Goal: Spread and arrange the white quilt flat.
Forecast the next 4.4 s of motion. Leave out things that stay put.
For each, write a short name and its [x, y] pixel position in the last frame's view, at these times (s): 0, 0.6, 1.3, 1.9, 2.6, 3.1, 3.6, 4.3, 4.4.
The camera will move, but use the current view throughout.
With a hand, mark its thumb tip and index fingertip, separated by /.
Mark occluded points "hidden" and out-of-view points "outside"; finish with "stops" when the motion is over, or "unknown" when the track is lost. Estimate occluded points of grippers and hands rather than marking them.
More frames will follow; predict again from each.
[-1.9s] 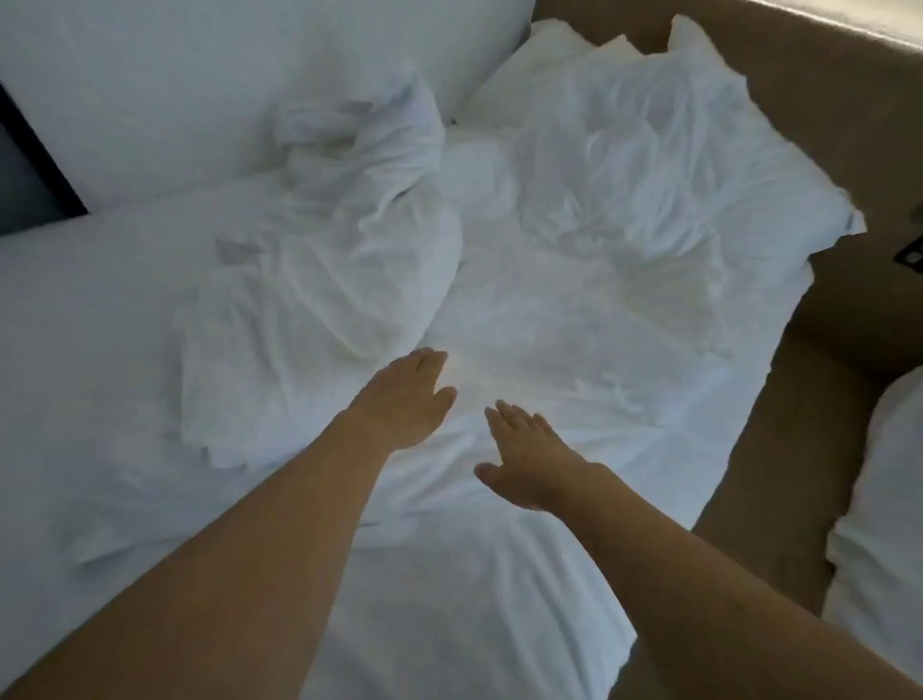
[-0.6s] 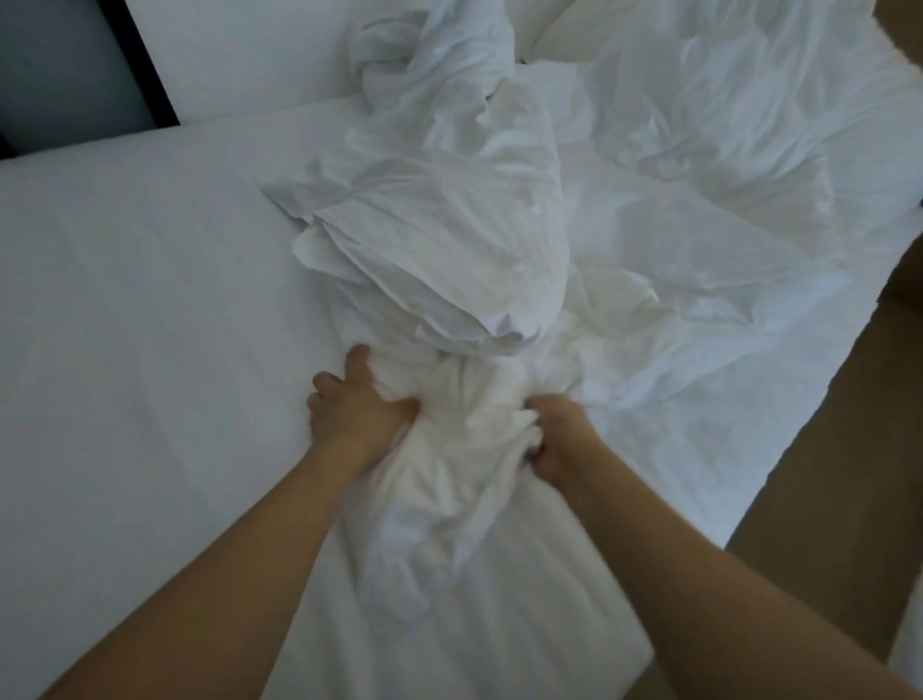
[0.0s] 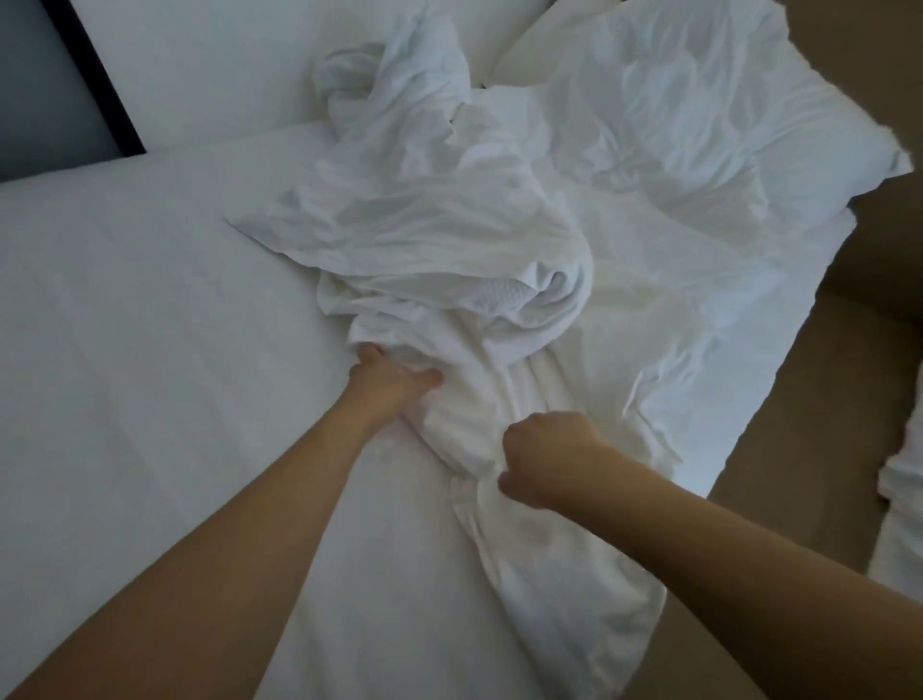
white quilt: [534, 281] [519, 285] [513, 274] [497, 279] [498, 256] [464, 265] [574, 225] [567, 257] [548, 268]
left hand: [444, 372]/[373, 350] [396, 384]/[393, 388] [331, 222]/[339, 233] [351, 256]/[367, 274] [286, 263]/[297, 263] unknown
right hand: [508, 465]/[525, 453] [534, 472]/[531, 460] [482, 319]/[536, 300] [400, 370]/[434, 297] [428, 331]/[462, 299] [392, 289]/[417, 231] [727, 207]/[673, 244] [534, 176]/[527, 181] [632, 112]/[601, 117]

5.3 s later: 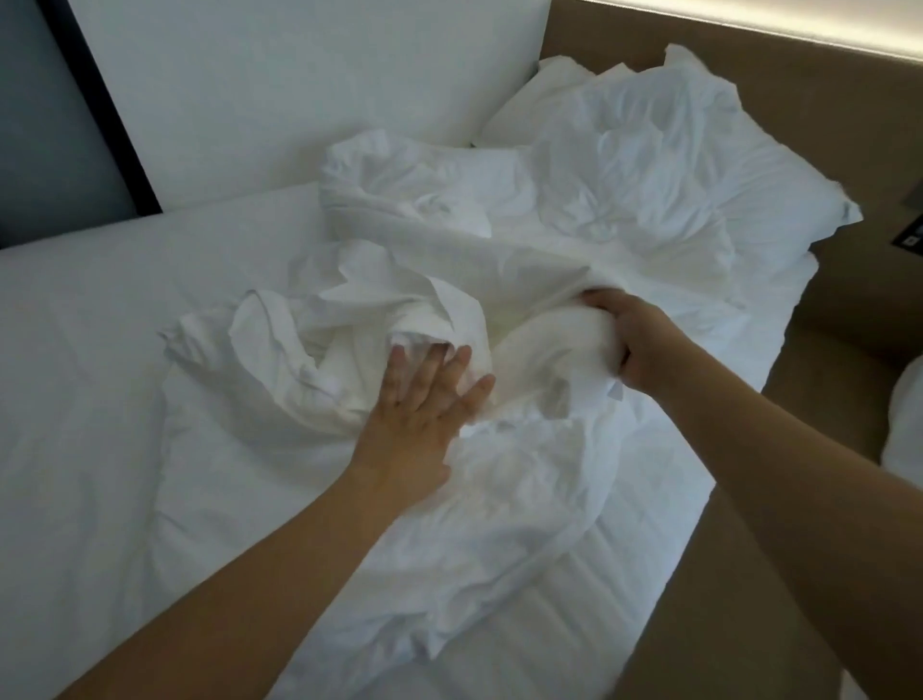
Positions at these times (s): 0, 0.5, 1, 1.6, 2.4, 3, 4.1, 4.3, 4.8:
white quilt: [461, 361] [476, 349] [469, 359] [462, 359] [483, 358] [482, 352] [475, 363] [475, 359] [487, 345]
left hand: [442, 464]/[474, 374] [517, 415]/[497, 405] [452, 489]/[440, 408] [391, 412]/[405, 363] [415, 392]/[412, 387] [388, 436]/[365, 432] [362, 431]/[360, 422] [389, 379]/[422, 316] [431, 416]/[423, 403]
right hand: [579, 302]/[574, 305] [626, 219]/[613, 227] [546, 335]/[548, 333] [481, 403]/[511, 407] [572, 444]/[559, 446] [525, 420]/[522, 427] [481, 455]/[486, 450] [482, 456]/[486, 457] [504, 396]/[473, 387]

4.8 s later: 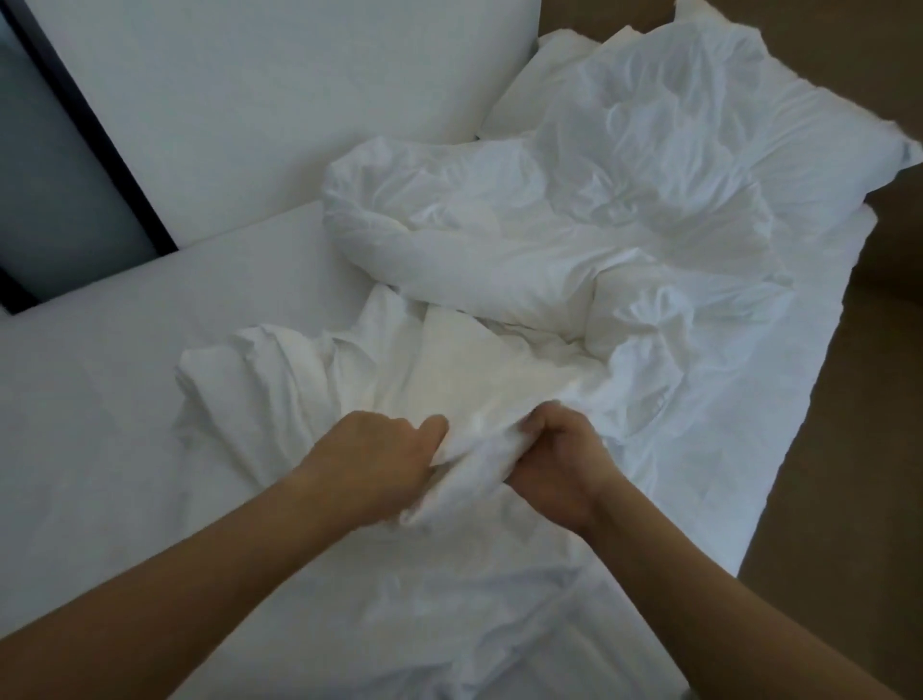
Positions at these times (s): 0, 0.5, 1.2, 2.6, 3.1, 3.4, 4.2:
white quilt: [490, 368] [519, 348] [545, 345] outside [627, 165] [623, 187] [685, 182]
left hand: [435, 452]/[426, 438] [370, 343]/[359, 348] [436, 474]/[417, 470] outside [740, 212]/[679, 207] [678, 219]/[667, 221] [733, 185]/[718, 182]
right hand: [512, 423]/[479, 414] [690, 245]/[682, 240] [566, 366]/[565, 368] outside [724, 146]/[733, 158] [721, 163]/[714, 162] [868, 97]/[840, 105]

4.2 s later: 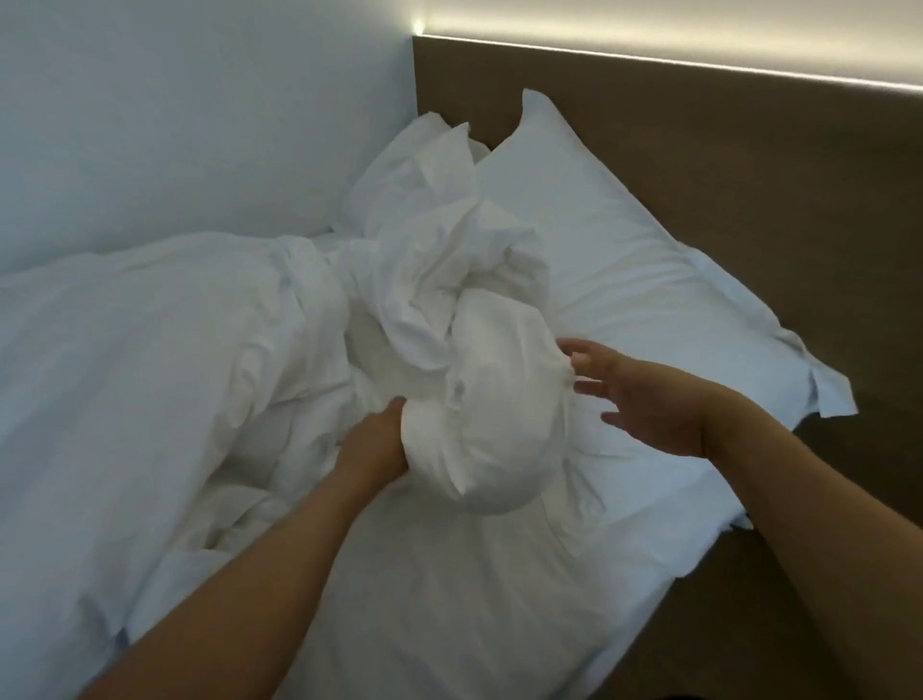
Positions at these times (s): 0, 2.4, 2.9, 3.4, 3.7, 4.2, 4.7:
white quilt: [303, 426] [223, 489] [143, 543] [162, 565] [235, 527] [308, 489] [337, 491]
left hand: [418, 430]/[408, 415] [345, 351]/[337, 375] [220, 647]/[238, 607] [258, 559]/[245, 445] [164, 447]/[111, 369] [421, 633]/[421, 568] [513, 565]/[487, 551]
right hand: [558, 370]/[545, 357] [501, 346]/[445, 379] [311, 520]/[334, 517] [415, 382]/[399, 358] [598, 431]/[582, 424] [552, 578]/[587, 554] [597, 466]/[599, 463]

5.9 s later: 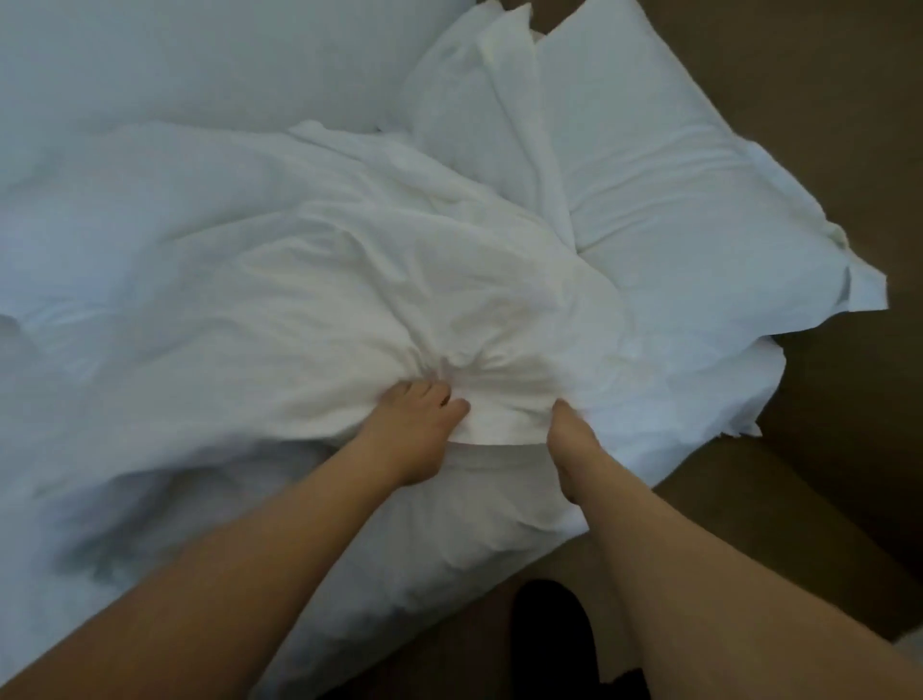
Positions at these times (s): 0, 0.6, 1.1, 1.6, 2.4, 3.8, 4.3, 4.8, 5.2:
white quilt: [325, 346] [237, 361] [259, 344] [210, 390] [218, 388] [126, 404] [121, 439] [155, 430] [60, 439]
left hand: [440, 431]/[459, 403] [256, 504]/[248, 484] [263, 452]/[261, 438] [174, 525]/[142, 470] [202, 477]/[213, 429] [162, 482]/[186, 457] outside outside outside
right hand: [560, 397]/[578, 422] [406, 431]/[402, 465] [398, 366]/[390, 359] [447, 351]/[497, 382] [345, 361]/[384, 415] [223, 304]/[203, 303] [102, 482]/[128, 489] [164, 601]/[224, 599] [41, 532]/[94, 483]

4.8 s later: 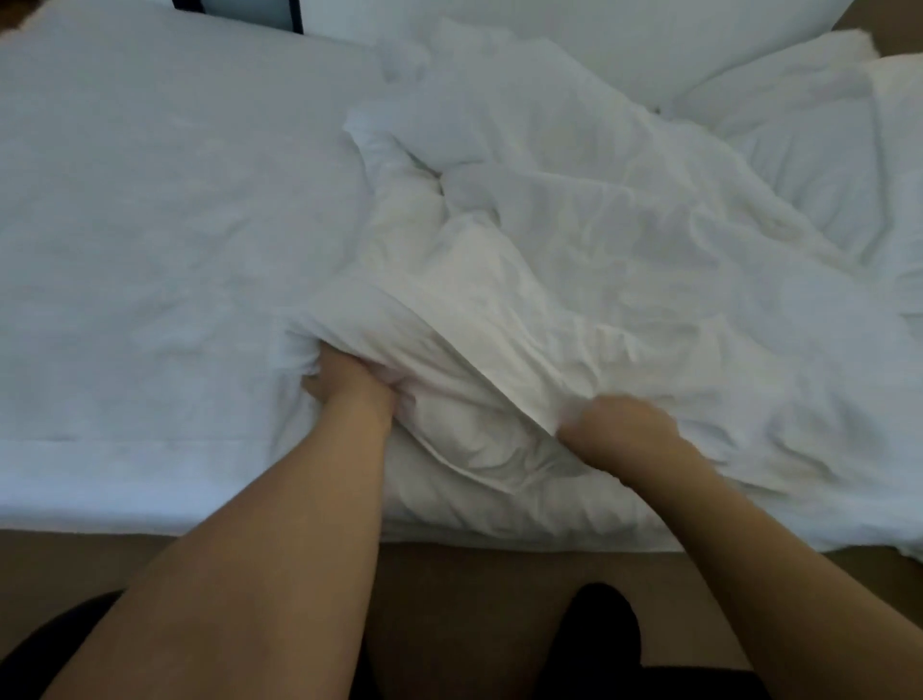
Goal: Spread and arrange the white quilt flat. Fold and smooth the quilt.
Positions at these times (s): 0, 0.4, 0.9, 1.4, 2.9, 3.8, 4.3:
white quilt: [598, 296] [561, 270] [553, 265] [521, 282] [503, 287] [581, 308] [627, 295]
left hand: [329, 311]/[331, 337] [375, 294]/[377, 284] [407, 366]/[400, 346] [340, 292]/[356, 277] [196, 221]/[161, 195] [534, 426]/[533, 408] [653, 352]/[628, 348]
right hand: [566, 419]/[594, 441] [463, 326]/[485, 310] [497, 276]/[468, 287] [404, 382]/[430, 341] [428, 428]/[416, 381] [659, 470]/[664, 435] [738, 369]/[727, 369]

